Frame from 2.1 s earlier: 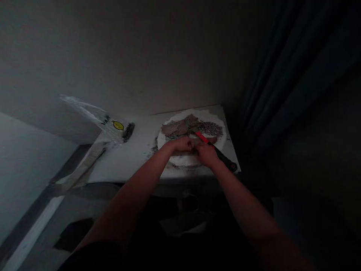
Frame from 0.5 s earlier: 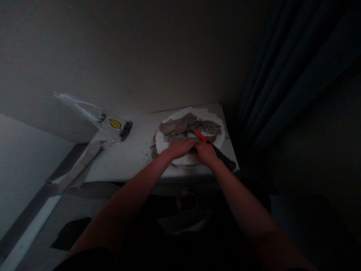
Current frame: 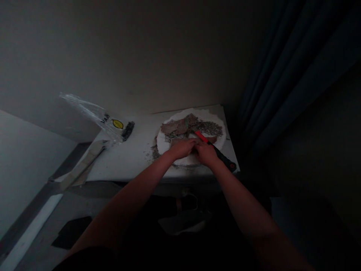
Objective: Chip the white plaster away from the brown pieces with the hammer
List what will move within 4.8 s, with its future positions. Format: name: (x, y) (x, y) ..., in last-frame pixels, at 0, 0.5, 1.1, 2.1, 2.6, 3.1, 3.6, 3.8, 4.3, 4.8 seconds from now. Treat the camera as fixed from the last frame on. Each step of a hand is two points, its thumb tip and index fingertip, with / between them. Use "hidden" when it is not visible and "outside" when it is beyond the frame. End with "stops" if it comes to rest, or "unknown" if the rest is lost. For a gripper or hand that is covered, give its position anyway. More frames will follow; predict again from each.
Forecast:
left hand: (192, 149)/(195, 146) (186, 139)/(186, 140) (154, 158)/(154, 159) (190, 150)/(190, 149) stops

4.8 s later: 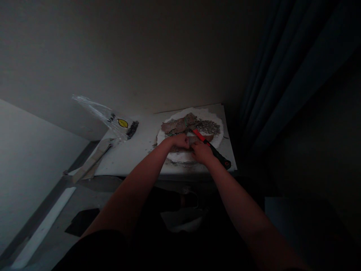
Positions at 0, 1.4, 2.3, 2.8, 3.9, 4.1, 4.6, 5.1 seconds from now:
left hand: (187, 148)/(186, 148) (186, 144)/(185, 144) (155, 144)/(153, 148) (157, 160)/(156, 163) (186, 148)/(186, 148) stops

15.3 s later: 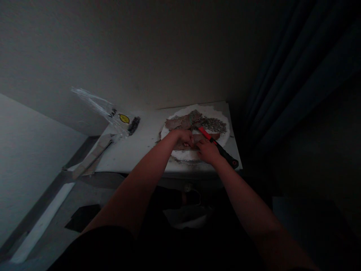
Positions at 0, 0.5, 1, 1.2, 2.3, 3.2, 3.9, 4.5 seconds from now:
rectangular brown slab: (195, 141) (194, 141) (190, 142) (191, 141) (189, 141) (190, 141) (177, 141) (177, 141)
left hand: (193, 148)/(191, 147) (189, 143)/(186, 142) (186, 148)/(187, 145) (187, 148)/(187, 144) (185, 149)/(186, 144) (186, 150)/(187, 144) (158, 156)/(156, 158) (161, 157)/(160, 158)
right hand: (198, 152)/(196, 147) (197, 149)/(197, 146) (194, 145)/(194, 145) (194, 145)/(195, 147) (194, 146)/(193, 146) (194, 135)/(193, 137) (187, 138)/(188, 138) (186, 146)/(188, 147)

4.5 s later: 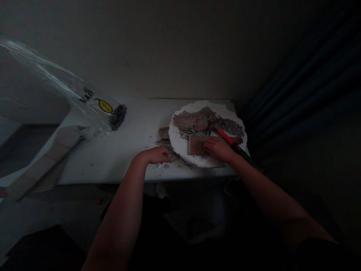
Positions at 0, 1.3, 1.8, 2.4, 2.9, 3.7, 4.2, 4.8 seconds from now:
left hand: (173, 162)/(169, 163) (177, 161)/(174, 162) (174, 158)/(174, 154) (205, 156)/(206, 146) (204, 156)/(204, 148) (167, 163)/(164, 166) (169, 140)/(167, 140) (207, 153)/(204, 144)

